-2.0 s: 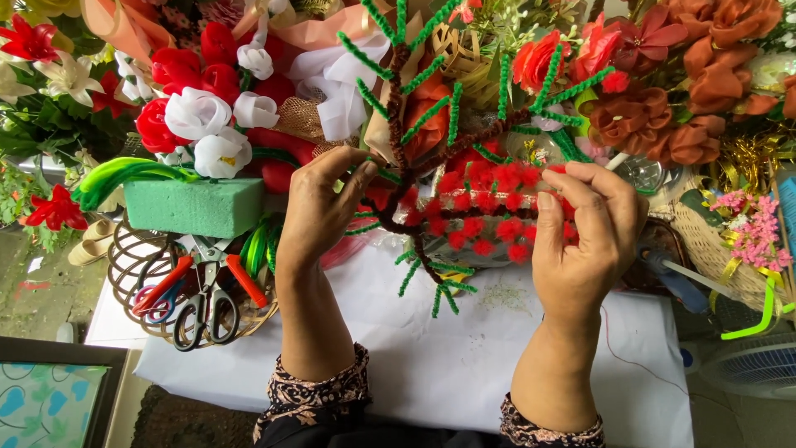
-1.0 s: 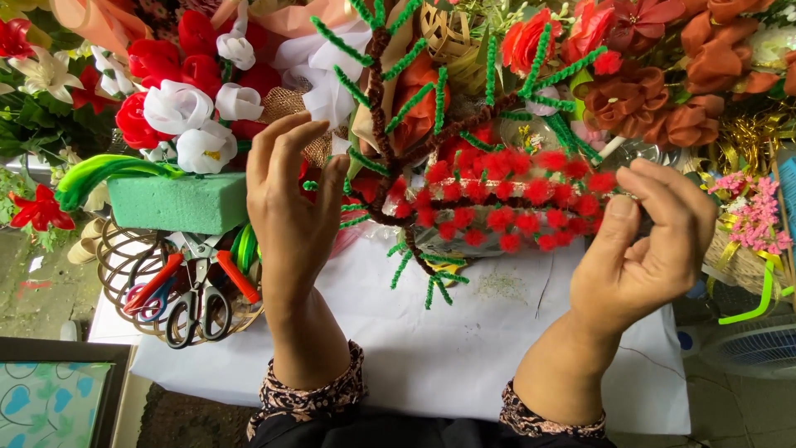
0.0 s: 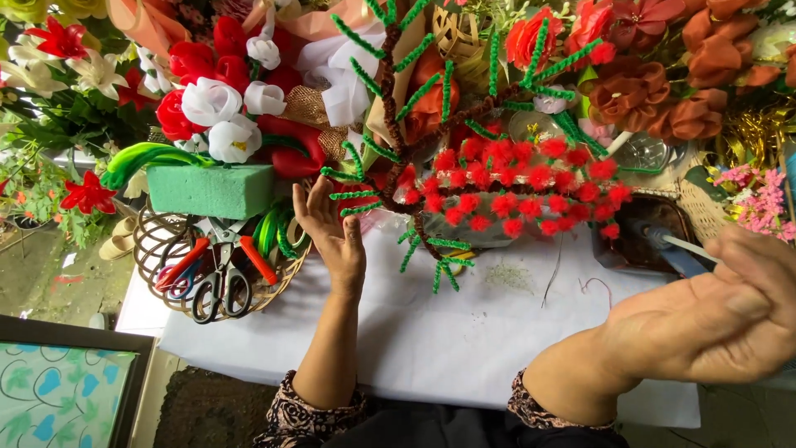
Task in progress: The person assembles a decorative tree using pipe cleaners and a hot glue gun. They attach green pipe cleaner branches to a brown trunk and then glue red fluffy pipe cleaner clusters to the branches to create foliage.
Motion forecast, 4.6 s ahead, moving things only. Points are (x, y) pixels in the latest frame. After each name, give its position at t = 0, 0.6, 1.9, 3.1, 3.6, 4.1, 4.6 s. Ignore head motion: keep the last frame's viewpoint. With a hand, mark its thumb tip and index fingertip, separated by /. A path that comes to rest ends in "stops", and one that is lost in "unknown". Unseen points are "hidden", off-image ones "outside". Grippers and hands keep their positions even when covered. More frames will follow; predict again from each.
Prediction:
blue-gray hot glue gun: (669, 249) (669, 249) (667, 229) (753, 256) (772, 256) (703, 231) (656, 227)
left hand: (352, 219)/(297, 185) (383, 209)/(361, 183) (404, 214)/(393, 215) (404, 209)/(391, 220) (403, 212)/(391, 220) (395, 214)/(385, 205) (389, 236)/(381, 239)
right hand: (760, 296)/(735, 257) (730, 331)/(741, 326) (660, 241)/(686, 246) (712, 266)/(720, 268) (727, 268)/(730, 261) (660, 251)/(671, 235) (621, 250)/(636, 236)

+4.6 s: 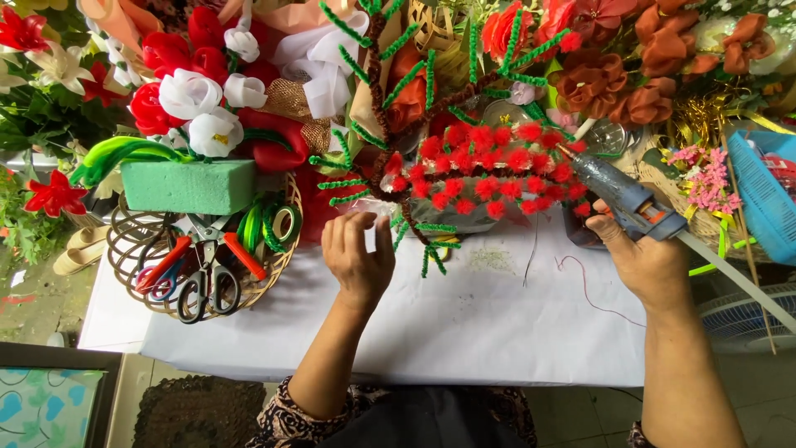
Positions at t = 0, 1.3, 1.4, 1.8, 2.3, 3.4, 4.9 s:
blue-gray hot glue gun: (622, 195) (591, 202) (591, 201) (593, 199) (661, 234) (570, 284) (533, 289)
left hand: (382, 217)/(374, 221) (466, 113)/(475, 108) (468, 114)/(477, 109) (461, 116)/(481, 96) (364, 244)/(364, 237) (414, 233)/(390, 202) (441, 243)/(410, 190)
right hand: (593, 219)/(605, 206) (565, 223)/(578, 215) (566, 221)/(578, 213) (573, 226)/(583, 202) (631, 250)/(643, 231) (553, 302)/(571, 273) (517, 300)/(534, 285)

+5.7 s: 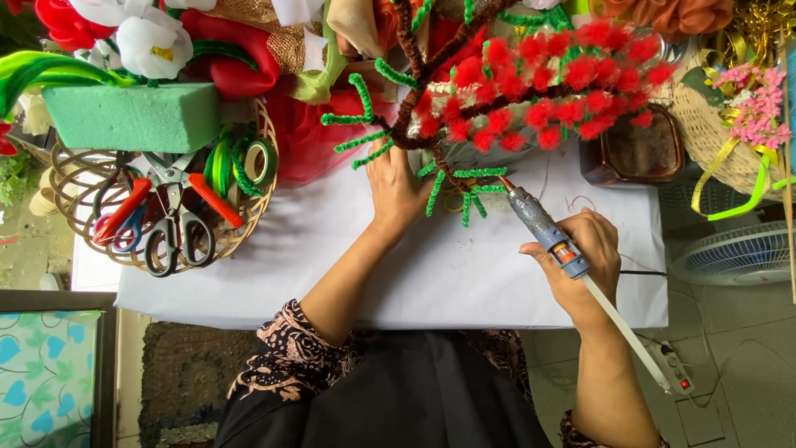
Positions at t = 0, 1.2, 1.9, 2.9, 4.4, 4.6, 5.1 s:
blue-gray hot glue gun: (547, 233) (550, 234) (553, 233) (587, 212) stops
left hand: (427, 178)/(405, 142) (429, 178)/(405, 141) (432, 176)/(406, 144) (433, 174)/(403, 159) (429, 187)/(398, 135) (424, 189)/(387, 130) (524, 307)/(543, 292)
right hand: (519, 245)/(556, 238) (522, 244)/(564, 244) (529, 245)/(567, 243) (575, 240)/(562, 223) (545, 237)/(563, 218) (549, 234)/(568, 219) (569, 241)/(592, 218)

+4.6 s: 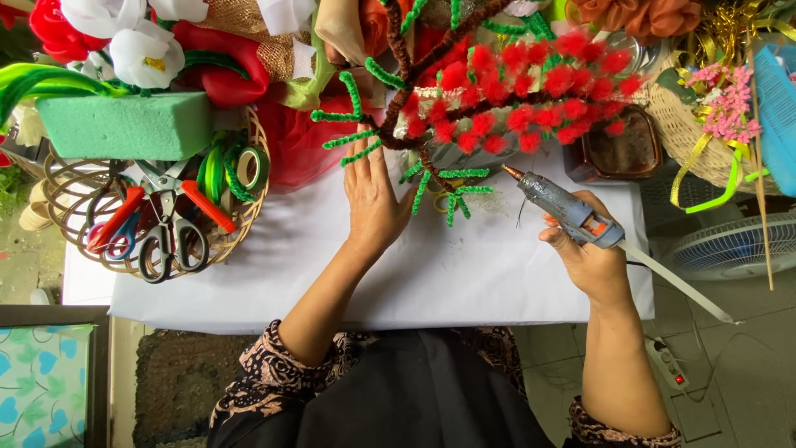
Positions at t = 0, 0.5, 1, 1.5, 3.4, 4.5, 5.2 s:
blue-gray hot glue gun: (570, 212) (564, 210) (577, 209) (573, 208) hidden (591, 206) (624, 212)
left hand: (414, 191)/(376, 135) (511, 299)/(527, 283) (598, 306)/(610, 286) (590, 297)/(610, 279) (389, 211)/(391, 195) (406, 209)/(384, 166) (431, 181)/(409, 126)
right hand: (534, 230)/(552, 215) (552, 235)/(574, 213) (580, 221)/(579, 217) (569, 211)/(580, 222) unknown

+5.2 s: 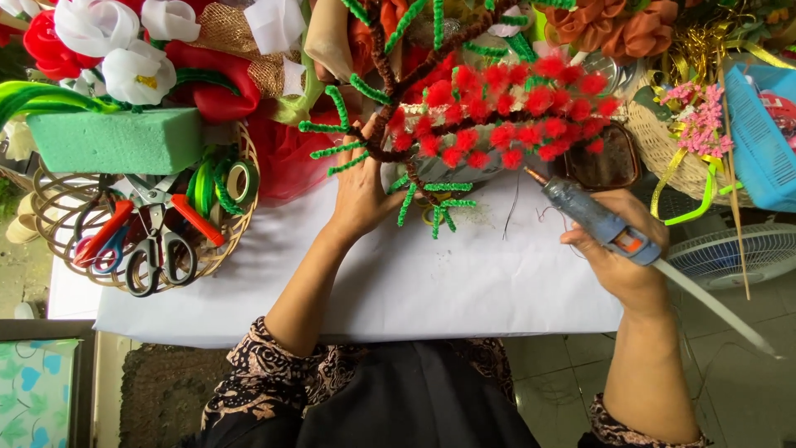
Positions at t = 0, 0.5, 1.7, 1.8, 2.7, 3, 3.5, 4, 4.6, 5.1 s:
blue-gray hot glue gun: (597, 220) (551, 231) (657, 193) (672, 191) (580, 233) (548, 236) (538, 225) stops
left hand: (415, 190)/(393, 137) (403, 191)/(388, 155) (403, 182)/(381, 130) (401, 184)/(380, 130) (404, 184)/(381, 133) (406, 183)/(387, 146) (408, 181)/(389, 156) (408, 185)/(387, 150) (409, 189)/(390, 160) (408, 187)/(388, 161)
right hand: (556, 232)/(578, 214) (516, 237)/(535, 230) (639, 219)/(621, 203) (656, 215)/(633, 200) (569, 251)/(568, 228) (534, 256)/(552, 227) (519, 241)/(534, 214) (508, 238)/(526, 221) (505, 239)/(534, 229) (511, 241)/(539, 233)

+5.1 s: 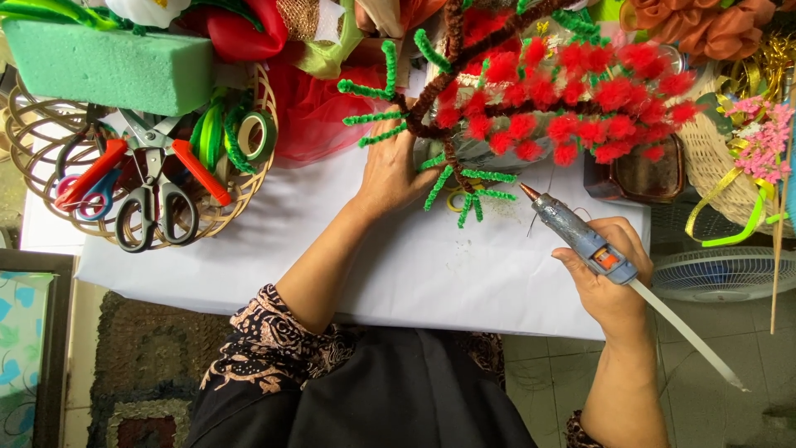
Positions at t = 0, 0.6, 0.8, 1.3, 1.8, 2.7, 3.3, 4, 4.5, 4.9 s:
blue-gray hot glue gun: (581, 236) (576, 236) (574, 236) (573, 234) (575, 236) (570, 234) (584, 233) (607, 230) (599, 239) (598, 245)
left hand: (438, 167)/(420, 135) (445, 163)/(418, 145) (445, 163)/(419, 143) (445, 162)/(420, 141) (444, 162)/(421, 139) (445, 163)/(418, 145) (444, 162)/(420, 139) (440, 179)/(408, 121) (557, 311)/(592, 296) (669, 320)/(655, 308)
right hand: (554, 247)/(586, 243) (553, 250)/(584, 238) (551, 250)/(582, 239) (550, 251)/(578, 233) (551, 253)/(575, 227) (547, 253)/(580, 241) (557, 249)/(578, 233) (575, 244)/(590, 230) (571, 246)/(601, 230) (576, 248)/(598, 243)

